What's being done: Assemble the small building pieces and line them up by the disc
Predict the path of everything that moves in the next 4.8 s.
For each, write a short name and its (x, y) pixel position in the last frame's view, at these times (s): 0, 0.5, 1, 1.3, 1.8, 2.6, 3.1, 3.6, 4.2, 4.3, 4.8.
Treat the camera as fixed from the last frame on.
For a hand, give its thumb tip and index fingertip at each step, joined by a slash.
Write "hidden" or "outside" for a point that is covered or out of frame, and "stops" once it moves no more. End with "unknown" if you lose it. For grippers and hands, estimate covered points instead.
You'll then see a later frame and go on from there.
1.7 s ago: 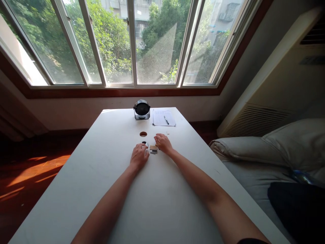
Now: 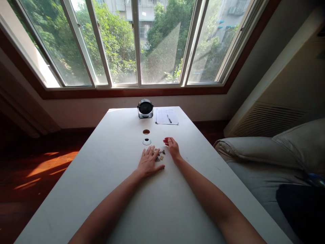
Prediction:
bunch of small tan and grey building pieces: (160, 155) (153, 152) (147, 152) (144, 152) (138, 152) (141, 150) (143, 150) (144, 149) (140, 153) (139, 153) (139, 149)
left hand: (164, 166)/(161, 150) (168, 160)/(166, 151) (155, 155)/(154, 152) (150, 152)/(150, 150) (161, 157)/(162, 155) (145, 151)/(147, 148) (145, 151)/(146, 148) (143, 152)/(145, 146) (143, 154)/(143, 148) (142, 156)/(142, 148) (147, 151)/(143, 142)
right hand: (169, 139)/(165, 139) (170, 139)/(167, 141) (166, 141)/(163, 143) (168, 140)/(165, 142) (168, 140)/(165, 143) (153, 127)/(153, 123) (155, 132)/(153, 132) (152, 145)/(148, 144) (157, 144)/(154, 145) stops

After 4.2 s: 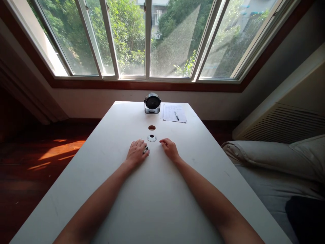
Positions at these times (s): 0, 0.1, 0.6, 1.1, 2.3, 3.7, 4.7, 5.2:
bunch of small tan and grey building pieces: (145, 150) (144, 150) (144, 146) (137, 140) (127, 138) stops
left hand: (148, 152)/(148, 145) (147, 153)/(147, 145) (152, 148)/(148, 139) (143, 139)/(143, 138) (141, 142)/(142, 142) (150, 153)/(151, 144) (150, 152)/(152, 143) (149, 151)/(148, 143)
right hand: (163, 143)/(159, 143) (163, 142)/(160, 143) (162, 143)/(159, 144) (162, 144)/(159, 144) (158, 148)/(156, 148) (157, 113)/(157, 111) (156, 111)/(157, 110) (153, 134)/(151, 133)

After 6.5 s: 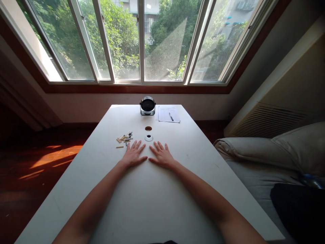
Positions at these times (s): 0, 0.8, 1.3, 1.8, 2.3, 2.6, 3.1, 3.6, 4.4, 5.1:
left hand: (147, 157)/(146, 144) (144, 161)/(143, 150) (144, 163)/(143, 152) (144, 162)/(143, 151) (144, 159)/(143, 151) (144, 150)/(143, 145) (148, 153)/(146, 142) stops
right hand: (149, 159)/(150, 146) (150, 160)/(151, 149) (151, 162)/(151, 151) (151, 162)/(152, 151) (151, 162)/(152, 151) (154, 157)/(153, 151) (149, 152)/(150, 143) (150, 153)/(150, 144) unknown

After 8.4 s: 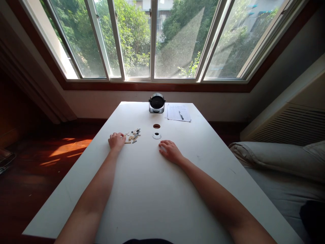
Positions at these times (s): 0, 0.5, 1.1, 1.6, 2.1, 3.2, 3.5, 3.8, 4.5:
long tan building strip: hidden (138, 136) (157, 146) stops
left hand: (125, 137)/(123, 137) (139, 137)/(139, 136) (155, 147)/(156, 146) stops

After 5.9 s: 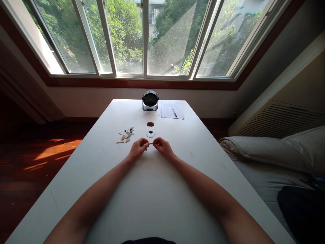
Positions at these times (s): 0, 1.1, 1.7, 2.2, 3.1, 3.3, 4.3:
long tan building strip: (151, 144) (151, 143) (150, 144) (150, 143) (157, 124) stops
long tan building strip: (120, 142) (120, 142) (120, 142) (120, 142) (120, 142) (120, 142) (133, 140)
left hand: (149, 144)/(149, 144) (149, 144)/(149, 144) (150, 145)/(149, 144) (150, 145)/(149, 143) (149, 145)/(150, 146) (142, 141)/(143, 142) (131, 140)/(131, 140)
right hand: (154, 144)/(155, 144) (154, 144)/(155, 144) (153, 145)/(154, 144) (153, 145)/(152, 144) (159, 124)/(158, 124) (160, 124)/(159, 123) (151, 134)/(150, 135)

